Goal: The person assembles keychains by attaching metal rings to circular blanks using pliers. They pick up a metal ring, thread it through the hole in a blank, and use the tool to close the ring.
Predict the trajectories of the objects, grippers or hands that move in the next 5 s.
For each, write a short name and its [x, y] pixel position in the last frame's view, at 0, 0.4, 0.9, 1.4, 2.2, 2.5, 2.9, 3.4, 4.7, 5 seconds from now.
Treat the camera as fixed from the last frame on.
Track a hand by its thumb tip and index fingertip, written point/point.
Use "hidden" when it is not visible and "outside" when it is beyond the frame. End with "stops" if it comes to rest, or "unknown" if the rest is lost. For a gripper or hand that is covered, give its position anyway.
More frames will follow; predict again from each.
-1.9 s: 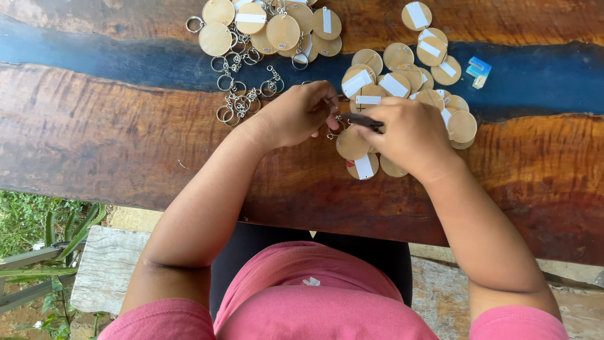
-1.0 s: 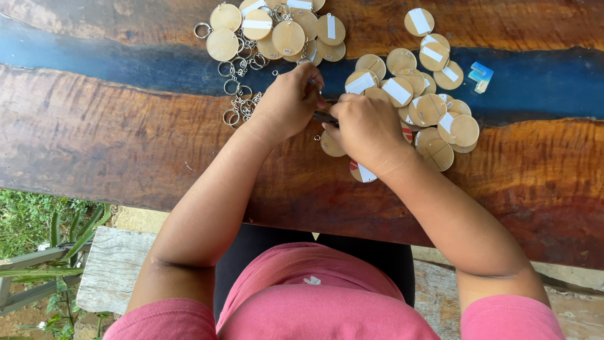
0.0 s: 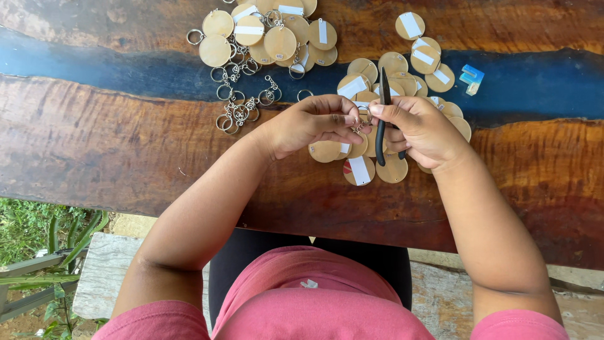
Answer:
black-handled pliers: [382, 113] [382, 113] [382, 112] [383, 111] [384, 113] [383, 108] [384, 108] [389, 107] [388, 106] [432, 83]
metal key ring with chain: [361, 119] [362, 114] [356, 118] [355, 118] [357, 115] [354, 110] [354, 113] [358, 108] [359, 112] [401, 84]
left hand: [354, 117]/[362, 122] [355, 121]/[363, 124] [355, 119]/[361, 122] [353, 119]/[359, 117] [355, 113]/[359, 111] [346, 108]/[348, 103] [353, 110]/[354, 105] [354, 105]/[354, 100] [358, 107]/[360, 103] [351, 112]/[351, 100]
right hand: [373, 108]/[371, 119] [372, 105]/[372, 118] [356, 124]/[356, 105] [359, 120]/[359, 113] [355, 112]/[357, 107] [360, 106]/[360, 106] [358, 113]/[360, 110] [358, 109]/[364, 103] [361, 107]/[366, 104] [408, 80]/[410, 83]

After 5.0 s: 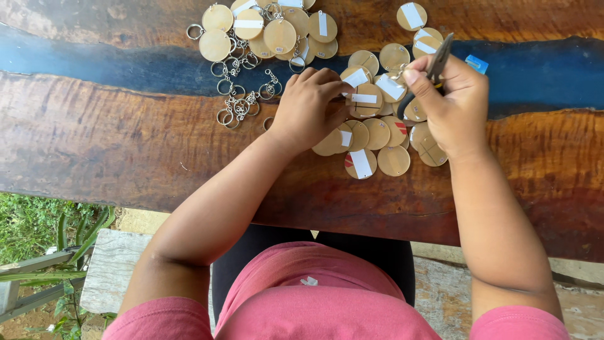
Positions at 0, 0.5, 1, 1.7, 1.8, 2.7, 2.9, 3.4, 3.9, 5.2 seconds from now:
black-handled pliers: [431, 74] [446, 67] [431, 77] [401, 98] [399, 98] [390, 94] [391, 96] [393, 96] [372, 116] [368, 131]
metal key ring with chain: [400, 75] [412, 69] [393, 91] [373, 105] [373, 105] [372, 104] [368, 105] [365, 106] [353, 88] [360, 104]
round blank with white strip and crossed lines: [366, 100] [368, 102] [368, 86] [364, 94] [364, 94] [359, 103] [353, 98] [349, 94] [336, 80] [346, 94]
left hand: [351, 105]/[351, 93] [363, 112]/[358, 91] [357, 90]/[356, 77] [368, 101]/[371, 91] [368, 99]/[372, 90] [372, 115]/[370, 97] [367, 103]/[365, 93] [362, 100]/[361, 87] [347, 84]/[345, 74] [358, 100]/[358, 88]
right hand: [407, 70]/[409, 74] [424, 63]/[426, 67] [404, 79]/[403, 81] [379, 101]/[380, 103] [378, 103]/[377, 103] [375, 96]/[372, 98] [373, 92]/[374, 95] [371, 94]/[372, 97] [369, 127]/[358, 115] [351, 140]/[348, 140]

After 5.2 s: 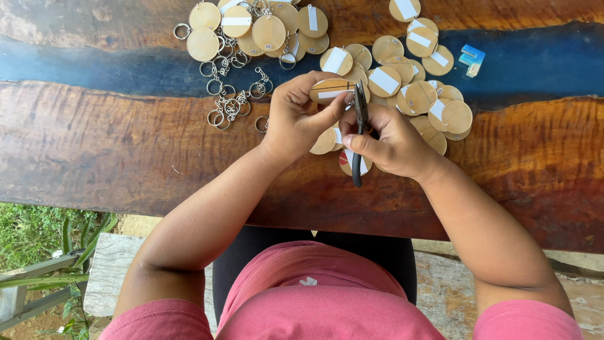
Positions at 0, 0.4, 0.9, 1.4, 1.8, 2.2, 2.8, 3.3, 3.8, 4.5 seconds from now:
black-handled pliers: [360, 127] [362, 128] [363, 133] [365, 124] [360, 133] [362, 131] [367, 134] [372, 130] [358, 124] [363, 111]
round blank with white strip and crossed lines: [332, 91] [332, 90] [335, 94] [327, 86] [332, 91] [333, 92] [335, 90] [328, 86] [325, 77] [330, 81]
left hand: [348, 96]/[348, 84] [349, 98]/[349, 84] [360, 100]/[362, 86] [344, 88]/[347, 79] [349, 96]/[351, 89] [352, 95]/[352, 88] [352, 97]/[351, 86] [345, 91]/[348, 80] [340, 86]/[342, 85] [349, 95]/[347, 90]
right hand: [342, 138]/[339, 137] [344, 138]/[335, 137] [346, 142]/[334, 141] [368, 134]/[349, 118] [366, 134]/[345, 128] [346, 138]/[339, 138] [354, 144]/[345, 138] [374, 128]/[355, 113] [359, 140]/[345, 99] [339, 136]/[360, 105]

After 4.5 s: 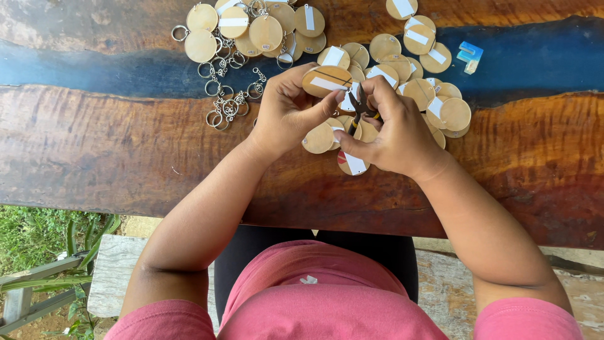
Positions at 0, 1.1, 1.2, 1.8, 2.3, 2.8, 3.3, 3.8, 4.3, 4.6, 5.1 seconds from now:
black-handled pliers: [360, 110] [363, 101] [362, 100] [363, 100] [357, 108] [353, 119] [356, 121] [362, 113] [392, 85] [426, 67] [440, 56]
metal key ring with chain: [348, 92] [347, 87] [347, 88] [349, 90] [340, 94] [344, 98] [346, 99] [340, 97] [360, 82] [382, 67] [399, 57]
round blank with white strip and crossed lines: [327, 81] [328, 82] [329, 81] [331, 81] [321, 79] [326, 87] [327, 90] [324, 78] [330, 77] [334, 80] [352, 93]
left hand: [345, 94]/[343, 90] [342, 94]/[344, 86] [342, 93]/[343, 87] [347, 92]/[347, 88] [341, 86]/[341, 78] [346, 94]/[346, 83] [349, 96]/[350, 84] [335, 84]/[338, 87] [333, 71]/[336, 82] [334, 78]/[338, 80] [347, 100]/[345, 101]
right hand: [337, 135]/[357, 104] [366, 104]/[371, 93] [363, 106]/[367, 92] [358, 110]/[366, 91] [363, 121]/[360, 94] [347, 132]/[338, 101] [338, 129]/[339, 105] [360, 106]/[355, 98] [357, 90]/[361, 84] [389, 69]/[393, 68] [410, 46]/[415, 53]

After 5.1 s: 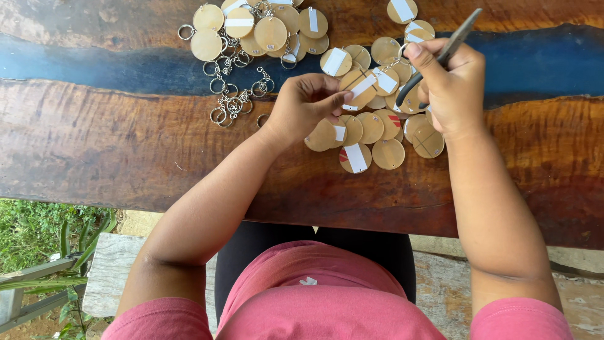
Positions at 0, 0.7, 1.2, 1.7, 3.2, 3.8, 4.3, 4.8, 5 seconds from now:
black-handled pliers: [441, 57] [433, 56] [426, 59] [400, 82] [374, 107] [399, 80] [387, 89] [378, 73] [380, 67]
metal key ring with chain: [402, 56] [328, 33] [279, 18] stops
round blank with white strip and crossed lines: [357, 89] [269, 39] stops
metal key ring with chain: hidden [302, 91] [304, 95] [327, 82] [340, 90] [348, 83] [351, 94] [326, 74] [320, 69]
left hand: [350, 97]/[349, 99] [276, 43]/[274, 27] [300, 86]/[303, 88] [325, 74]/[328, 75] [333, 73]/[335, 80] [330, 80]/[333, 88] [350, 91]/[348, 91] [319, 64]/[323, 66] [317, 59]/[320, 63]
right hand: [412, 46]/[416, 53] [413, 51]/[404, 50] [406, 57]/[396, 57] [373, 85]/[369, 82] [350, 105]/[351, 99] [372, 78]/[374, 75] [358, 93]/[359, 88] [371, 84]/[363, 52] [377, 72]/[363, 57]

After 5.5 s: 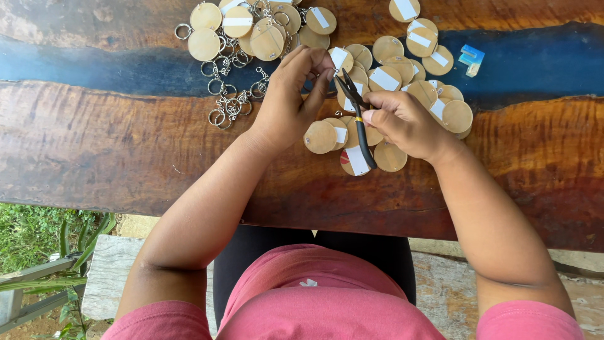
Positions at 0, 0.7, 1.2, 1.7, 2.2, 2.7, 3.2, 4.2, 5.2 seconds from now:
black-handled pliers: [358, 111] [363, 108] [361, 110] [355, 116] [355, 117] [357, 114] [357, 123] [392, 89] [387, 96]
metal key ring with chain: [334, 76] [332, 82] [332, 84] [325, 102] [326, 106] [328, 110] [328, 113] [359, 80] [355, 87]
left hand: [325, 72]/[326, 76] [326, 80]/[330, 78] [328, 81]/[331, 84] [318, 97]/[323, 101] [323, 105]/[315, 111] [322, 102]/[325, 106] [322, 110]/[309, 119] [343, 153]/[337, 113] [348, 119]/[350, 103]
right hand: [366, 113]/[368, 128] [353, 123]/[358, 124] [353, 127]/[366, 131] [356, 137]/[374, 139] [361, 134]/[379, 131] [366, 127]/[381, 121] [364, 141]/[383, 139] [398, 109]/[412, 109] [379, 113]/[398, 115]

